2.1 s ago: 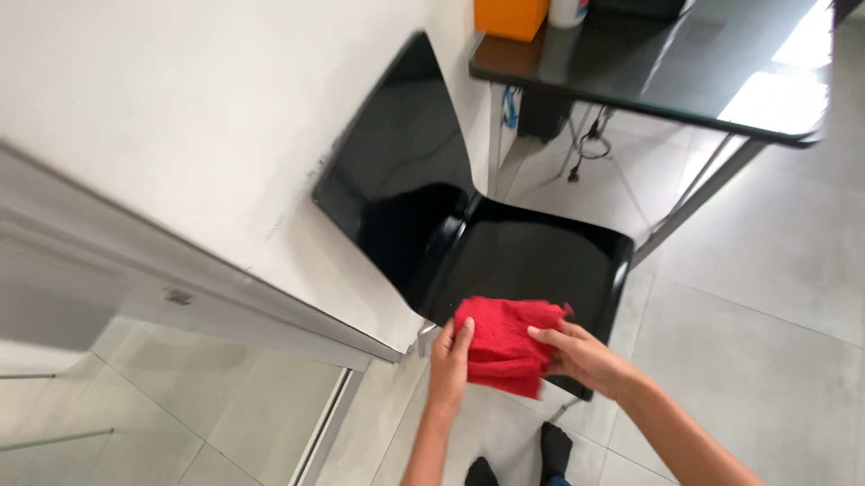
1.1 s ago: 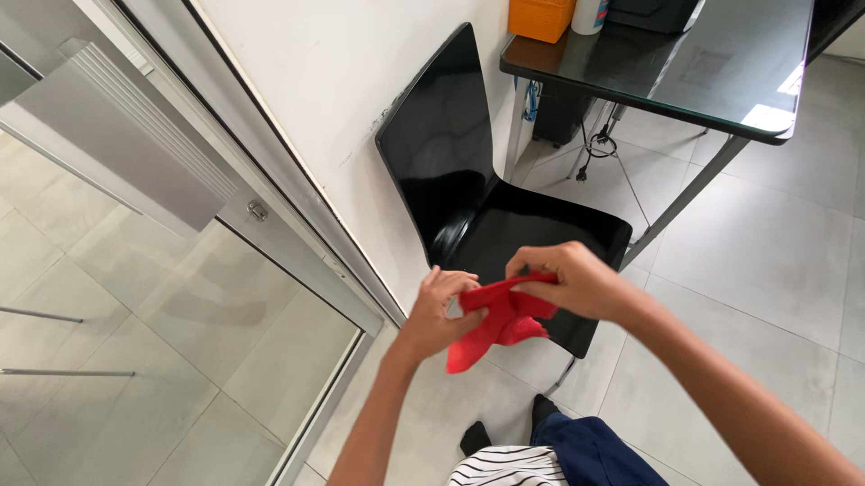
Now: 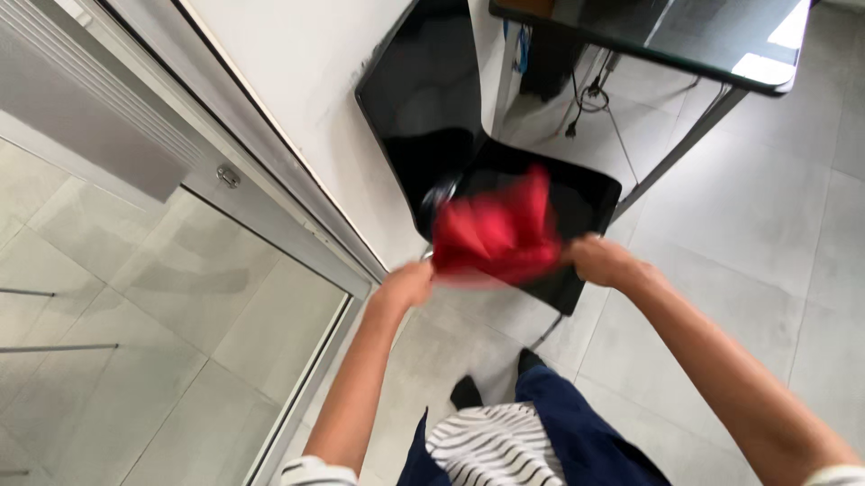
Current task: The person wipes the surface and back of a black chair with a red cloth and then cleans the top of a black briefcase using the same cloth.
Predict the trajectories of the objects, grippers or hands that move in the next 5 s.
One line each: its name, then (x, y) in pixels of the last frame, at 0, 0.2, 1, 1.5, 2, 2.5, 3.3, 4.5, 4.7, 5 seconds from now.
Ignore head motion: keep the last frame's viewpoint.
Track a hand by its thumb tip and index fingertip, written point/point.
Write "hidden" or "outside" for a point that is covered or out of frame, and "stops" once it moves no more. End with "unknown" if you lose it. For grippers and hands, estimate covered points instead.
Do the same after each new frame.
red cleaning cloth: (496, 235) (499, 341) (458, 274) (483, 269) (481, 259) (495, 264) (486, 277) (531, 311) (535, 283) (553, 191)
left hand: (423, 274)/(435, 264) (427, 318)/(442, 312) (417, 250)/(391, 218) (407, 259)/(410, 248) (414, 275)/(411, 252) (411, 257)/(410, 261) (471, 265)/(473, 255) (525, 282)/(555, 253) (528, 242)/(540, 226) (492, 208)/(490, 201)
right hand: (585, 254)/(565, 248) (578, 273)/(560, 271) (535, 243)/(534, 206) (555, 221)/(546, 208) (558, 256)/(543, 238) (576, 240)/(566, 240) (497, 281)/(496, 272) (523, 317)/(513, 307) (524, 277)/(519, 285) (550, 193)/(558, 192)

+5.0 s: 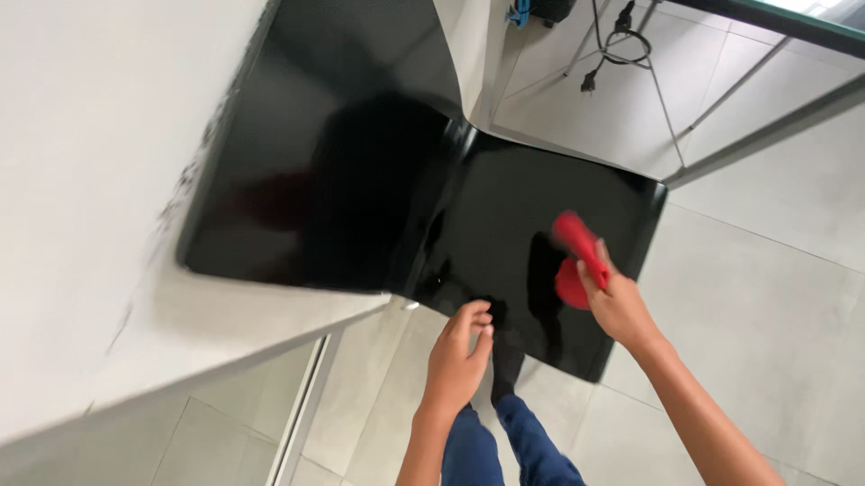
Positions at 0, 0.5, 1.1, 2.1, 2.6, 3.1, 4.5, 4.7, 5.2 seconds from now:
red cleaning cloth: (578, 259) (444, 275) (482, 238) (495, 305) (736, 241) (569, 243) (499, 207) (451, 280) (540, 156)
left hand: (489, 329)/(486, 309) (435, 326)/(433, 316) (439, 301)/(436, 292) (474, 292)/(470, 280) (487, 296)/(485, 286) (497, 287)/(494, 277) (458, 284)/(456, 275) (447, 282)/(444, 274) (441, 288)/(440, 280)
right hand: (575, 271)/(585, 256) (445, 320)/(429, 278) (496, 282)/(484, 251) (508, 342)/(475, 309) (695, 255)/(712, 228) (558, 272)/(539, 232) (482, 252)/(476, 211) (462, 314)/(435, 295) (514, 174)/(523, 135)

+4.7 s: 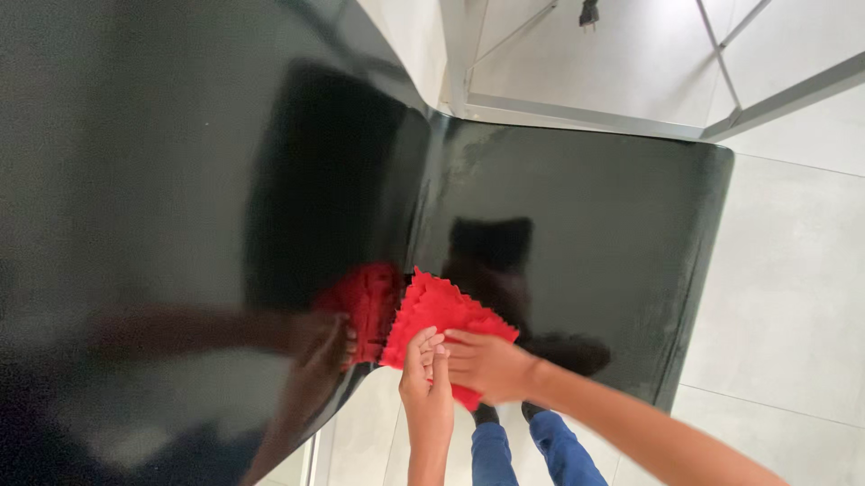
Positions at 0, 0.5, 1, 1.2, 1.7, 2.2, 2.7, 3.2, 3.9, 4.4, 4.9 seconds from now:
red cleaning cloth: (446, 332) (542, 138) (497, 354) (535, 332) (542, 323) (519, 309) (628, 139) (496, 363) (555, 399) (591, 307) (696, 174)
left hand: (439, 348)/(435, 331) (433, 356)/(430, 339) (455, 359)/(444, 329) (515, 366)/(505, 322) (526, 388)/(513, 364) (491, 363)/(476, 350) (460, 351)/(446, 331) (469, 351)/(458, 327) (500, 348)/(493, 327) (537, 346)/(530, 324) (531, 335)/(525, 315)
right hand: (468, 377)/(427, 359) (508, 168)/(512, 111) (508, 393)/(487, 370) (545, 358)/(524, 329) (563, 376)/(546, 361) (530, 349)/(493, 318) (612, 163)/(629, 133) (522, 368)/(502, 351) (570, 409)/(560, 392) (613, 348)/(607, 332) (686, 208)/(679, 187)

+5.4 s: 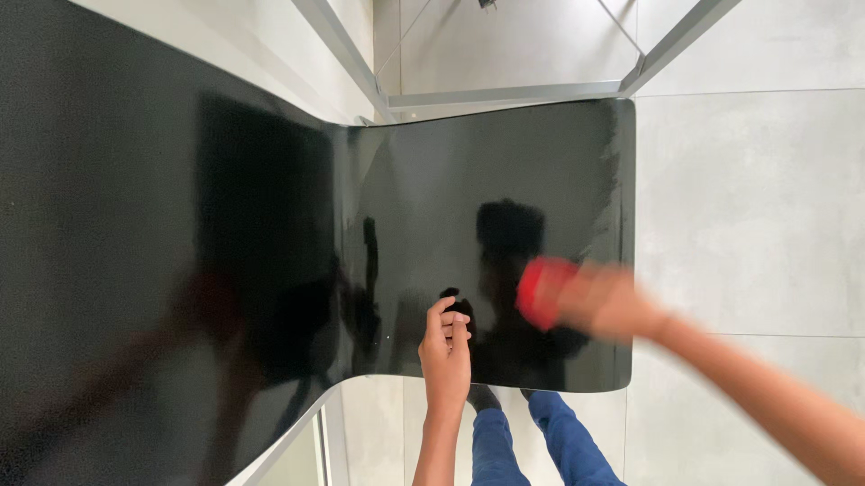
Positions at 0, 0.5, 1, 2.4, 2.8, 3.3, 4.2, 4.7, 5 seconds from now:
red cleaning cloth: (547, 292) (535, 319) (619, 136) (472, 249) (403, 277) outside outside outside hidden
left hand: (460, 319)/(458, 302) (477, 324)/(477, 307) (478, 321)/(480, 306) (428, 349)/(428, 333) (317, 424)/(282, 446) outside outside unknown
right hand: (566, 312)/(547, 290) (552, 328)/(540, 307) (620, 169)/(612, 140) (479, 299)/(452, 255) (421, 258)/(393, 230) outside outside outside unknown

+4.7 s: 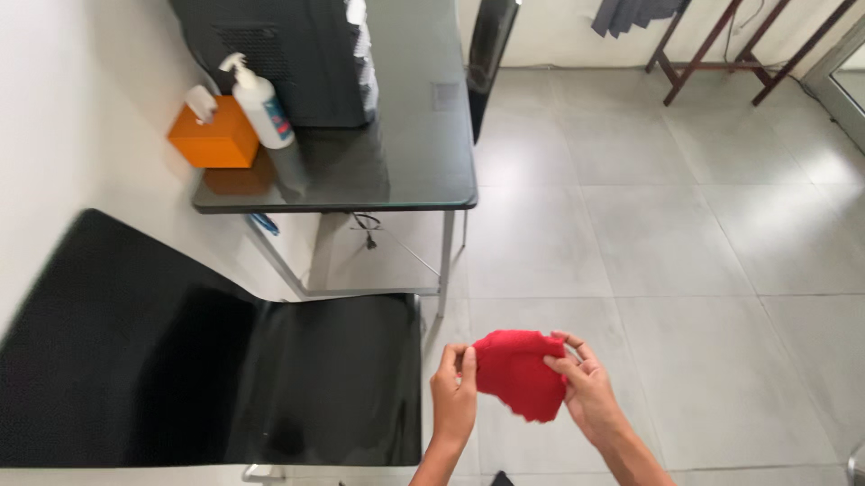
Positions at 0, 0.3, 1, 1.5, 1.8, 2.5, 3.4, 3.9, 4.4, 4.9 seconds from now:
red cleaning cloth: (520, 371) (596, 340) (623, 129) (671, 58) (682, 27) outside outside (641, 17) outside outside
left hand: (470, 349)/(477, 356) (576, 321)/(564, 301) (608, 125)/(608, 101) (650, 57)/(646, 53) (647, 24)/(646, 19) outside outside (597, 6)/(597, 10) outside outside
right hand: (551, 358)/(553, 334) (620, 322)/(609, 302) (639, 144)/(618, 123) (692, 60)/(688, 49) (715, 26)/(716, 20) outside outside (672, 1)/(659, 8) outside outside

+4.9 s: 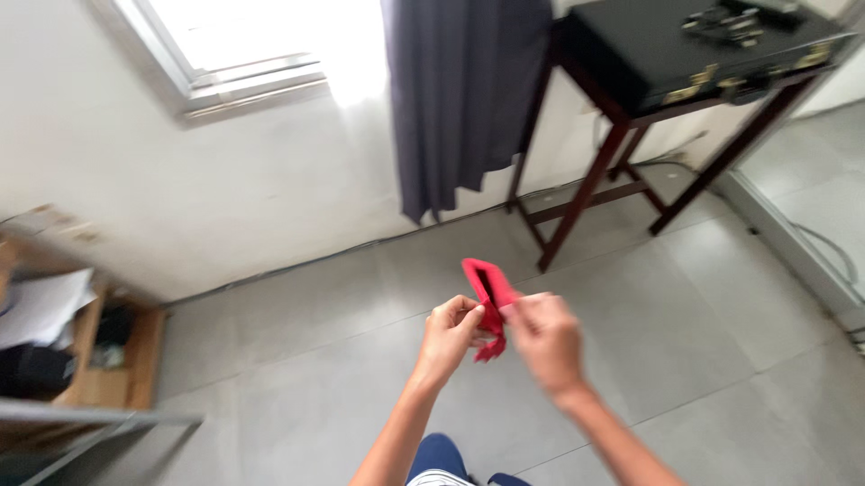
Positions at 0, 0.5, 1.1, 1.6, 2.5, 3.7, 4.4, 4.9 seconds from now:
red cleaning cloth: (491, 304) (632, 212) (716, 98) (690, 37) (642, 14) (670, 28) (679, 43) (655, 36)
left hand: (478, 307)/(483, 313) (634, 195)/(629, 200) (694, 92)/(687, 84) (672, 55)/(670, 43) (630, 54)/(618, 42) (636, 38)/(626, 30) (643, 37)/(633, 27) (637, 47)/(628, 36)
right hand: (514, 310)/(516, 304) (642, 213)/(638, 209) (746, 83)/(726, 86) (719, 42)/(704, 41) (627, 30)/(614, 13) (666, 45)/(646, 33) (682, 59)/(656, 58) (653, 60)/(631, 53)

